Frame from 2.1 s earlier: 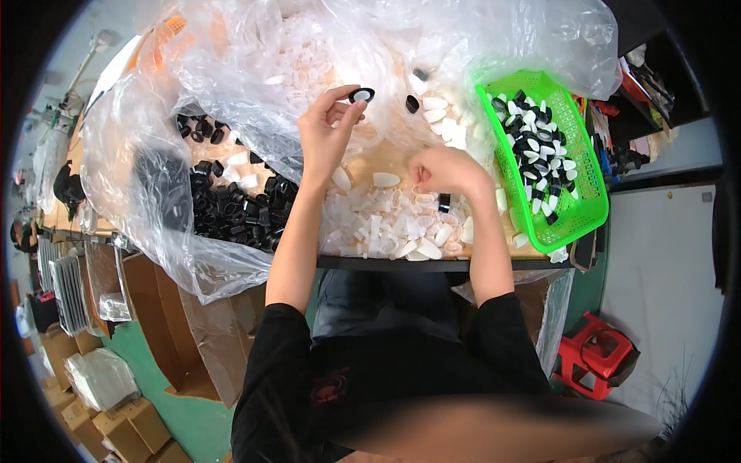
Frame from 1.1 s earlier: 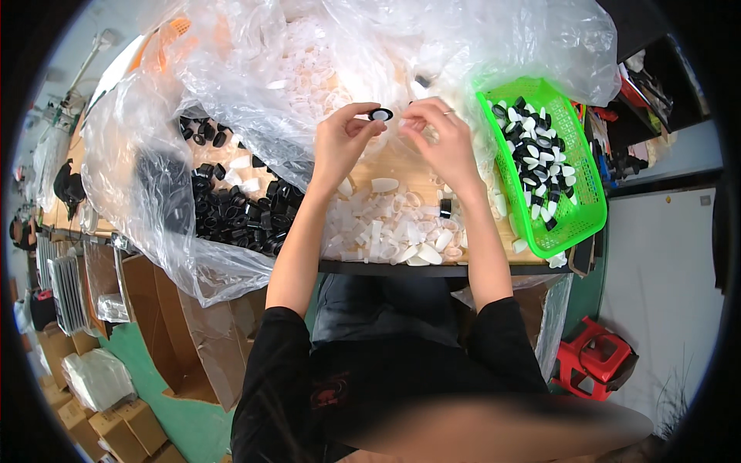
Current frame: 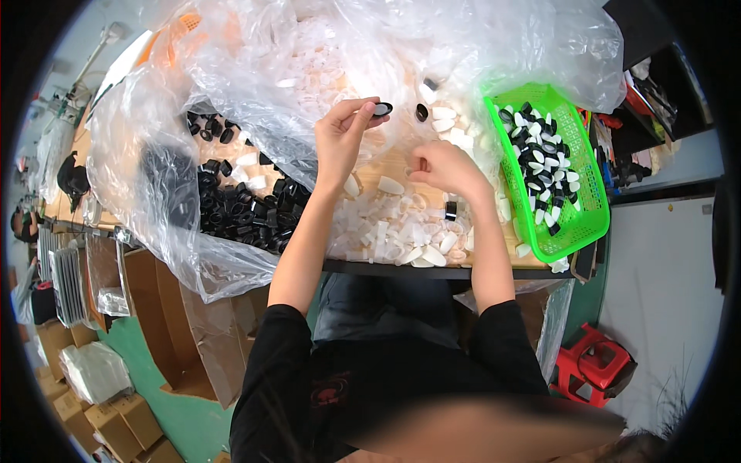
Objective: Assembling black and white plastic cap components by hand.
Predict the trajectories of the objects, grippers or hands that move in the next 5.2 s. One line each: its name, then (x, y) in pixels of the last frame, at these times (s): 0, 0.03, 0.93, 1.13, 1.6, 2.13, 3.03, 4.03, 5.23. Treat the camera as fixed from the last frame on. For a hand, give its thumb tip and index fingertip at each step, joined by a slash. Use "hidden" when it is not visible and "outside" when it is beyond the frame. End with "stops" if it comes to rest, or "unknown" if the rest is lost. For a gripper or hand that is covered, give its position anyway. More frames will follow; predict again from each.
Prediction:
black and white oval cap: (381, 110) (382, 110) (401, 121) (405, 117) (435, 101) hidden hidden hidden hidden
black oval plastic collar: hidden hidden hidden hidden hidden (238, 148) (394, 121) (394, 120) (400, 116)
white plastic cap insert: hidden hidden hidden hidden hidden hidden (407, 116) (407, 129) (381, 119)
left hand: (372, 107)/(378, 101) (373, 107)/(379, 101) (395, 124)/(399, 112) (399, 124)/(403, 110) (374, 120)/(375, 107) (252, 141)/(244, 145) (392, 131)/(394, 107) (384, 120)/(384, 98) (387, 120)/(387, 123)
right hand: (416, 175)/(420, 171) (414, 174)/(418, 170) (405, 128)/(407, 113) (407, 128)/(405, 109) (439, 109)/(443, 98) (484, 110)/(481, 101) (414, 123)/(419, 116) (394, 134)/(410, 114) (407, 123)/(402, 115)

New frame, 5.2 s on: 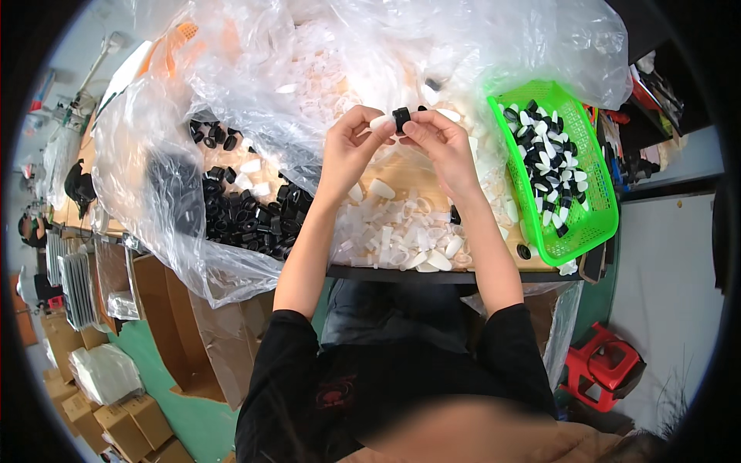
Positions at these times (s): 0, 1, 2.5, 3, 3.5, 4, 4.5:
black oval plastic collar: (402, 119) (377, 109) (398, 128) (336, 92) (354, 103) (384, 111) (381, 111)
white plastic cap insert: (382, 123) (376, 111) hidden (336, 94) (355, 105) hidden hidden
left hand: (389, 124)/(389, 127) (378, 120)/(373, 102) (397, 139)/(396, 119) (344, 106)/(336, 90) (354, 114)/(352, 97) (386, 122)/(381, 105) (379, 120)/(379, 102)
right hand: (408, 127)/(403, 118) (415, 203)/(407, 193) (414, 133)/(408, 127) (419, 122)/(410, 113) (376, 134)/(370, 123) (391, 116)/(395, 105) (392, 118)/(384, 103)

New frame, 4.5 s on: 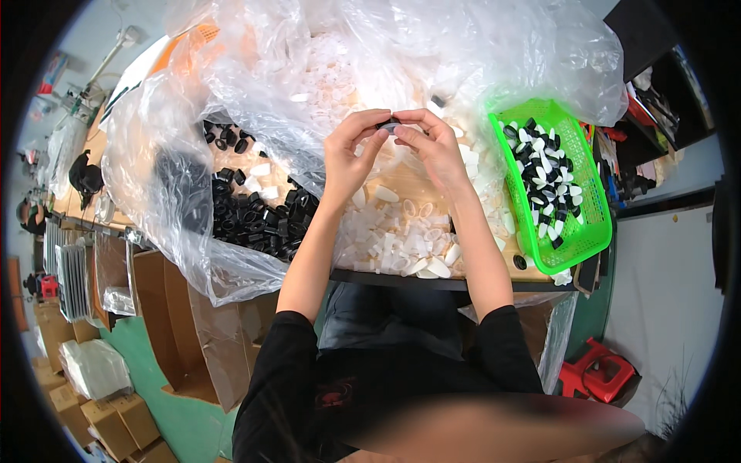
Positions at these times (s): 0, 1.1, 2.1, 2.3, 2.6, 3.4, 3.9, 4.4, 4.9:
black oval plastic collar: hidden (266, 155) (401, 131) (399, 130) (398, 129) (400, 130) (409, 126) stops
white plastic cap insert: hidden hidden (412, 126) (408, 127) (407, 129) (411, 134) (395, 133) stops
left hand: (387, 132)/(388, 115) (269, 158)/(266, 151) (399, 141)/(399, 119) (399, 143)/(400, 120) (398, 141)/(400, 117) (391, 134)/(391, 129) (385, 132)/(382, 136) (392, 134)/(395, 134) (393, 134)/(392, 138)
right hand: (399, 130)/(392, 116) (515, 124)/(519, 113) (419, 134)/(429, 129) (415, 136)/(424, 131) (414, 137)/(422, 131) (403, 144)/(421, 128) (413, 139)/(427, 127) (409, 140)/(409, 131) (411, 137)/(410, 129)

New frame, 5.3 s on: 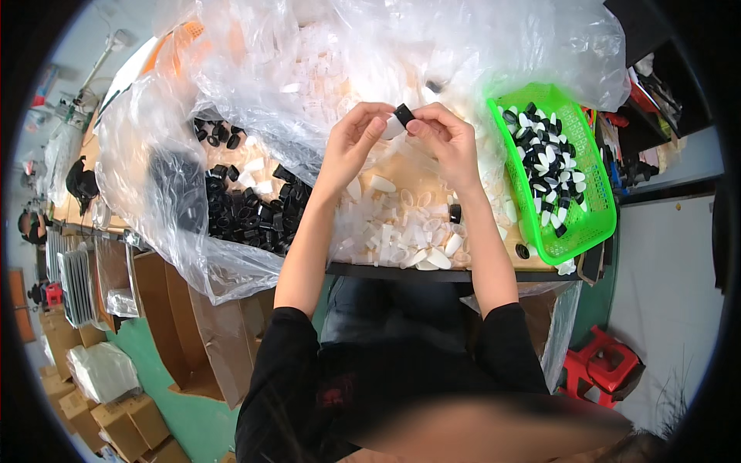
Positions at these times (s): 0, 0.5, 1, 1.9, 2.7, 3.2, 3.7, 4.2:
black oval plastic collar: (404, 115) (373, 108) (377, 111) (386, 117) (391, 125) (368, 109) (374, 117) (396, 133)
white plastic cap insert: (393, 126) (372, 109) (377, 112) (386, 118) (374, 113) (368, 110) (373, 117) hidden
left hand: (388, 125)/(394, 117) (375, 121)/(368, 101) (379, 123)/(375, 103) (383, 130)/(382, 110) (394, 137)/(392, 117) (372, 121)/(364, 103) (376, 127)/(373, 108) (399, 145)/(399, 128)
right hand: (409, 126)/(406, 119) (393, 182)/(396, 179) (387, 165)/(388, 155) (380, 190)/(365, 189) (408, 131)/(399, 125) (402, 195)/(406, 190) (409, 178)/(405, 173) (408, 138)/(406, 130)

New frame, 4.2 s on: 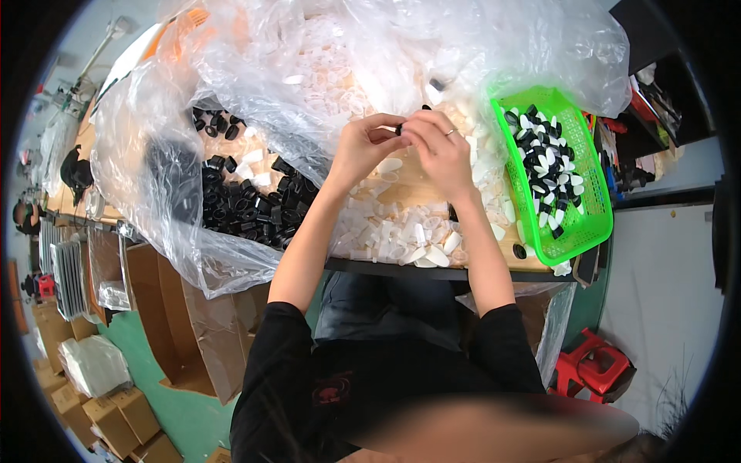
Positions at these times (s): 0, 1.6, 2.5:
black oval plastic collar: (399, 128) (552, 133) hidden
black oval plastic collar: hidden (235, 120) (273, 155)
left hand: (401, 141)/(402, 124) (239, 120)/(235, 112) (284, 159)/(283, 145)
right hand: (411, 134)/(410, 126) (536, 113)/(551, 106) (408, 143)/(403, 137)

